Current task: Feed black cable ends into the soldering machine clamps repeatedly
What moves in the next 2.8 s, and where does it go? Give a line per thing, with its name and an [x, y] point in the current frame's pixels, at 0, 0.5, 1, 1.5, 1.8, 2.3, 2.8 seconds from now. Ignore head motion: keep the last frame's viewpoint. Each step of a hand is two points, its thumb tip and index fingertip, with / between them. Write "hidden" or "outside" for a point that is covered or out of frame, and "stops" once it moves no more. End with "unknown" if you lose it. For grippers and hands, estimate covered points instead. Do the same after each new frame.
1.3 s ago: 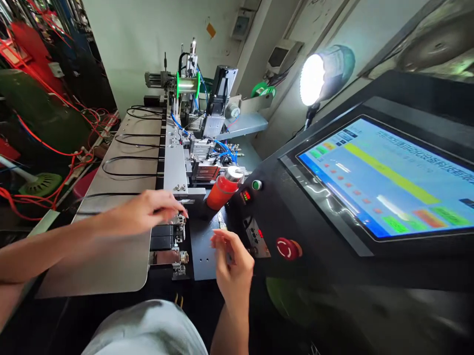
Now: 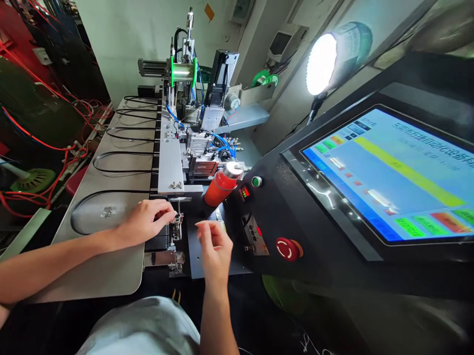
black cable: [73, 214] [73, 213] [72, 213] [71, 212] [66, 210] stops
left hand: [176, 214]/[171, 225] [176, 216]/[170, 226] [176, 215]/[170, 225] [177, 215]/[171, 224] [171, 218]/[177, 217] [166, 218]/[176, 218] [163, 216]/[161, 219]
right hand: [201, 223]/[194, 231] [206, 224]/[202, 233] [198, 224]/[195, 233] [184, 212]/[187, 225] [185, 212]/[185, 224] [192, 213]/[191, 226] [191, 224]/[181, 219]

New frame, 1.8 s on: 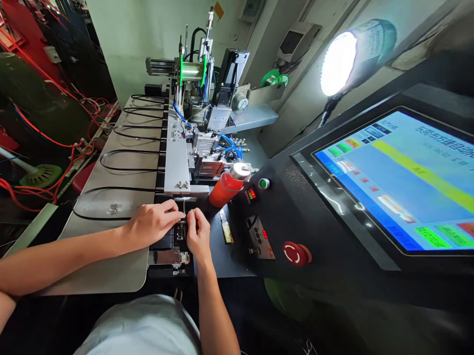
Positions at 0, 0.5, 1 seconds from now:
left hand: [176, 217]/[182, 216] [171, 217]/[181, 217] [168, 215]/[166, 218]
right hand: [191, 212]/[190, 224] [198, 213]/[196, 226] [196, 224]/[187, 218]

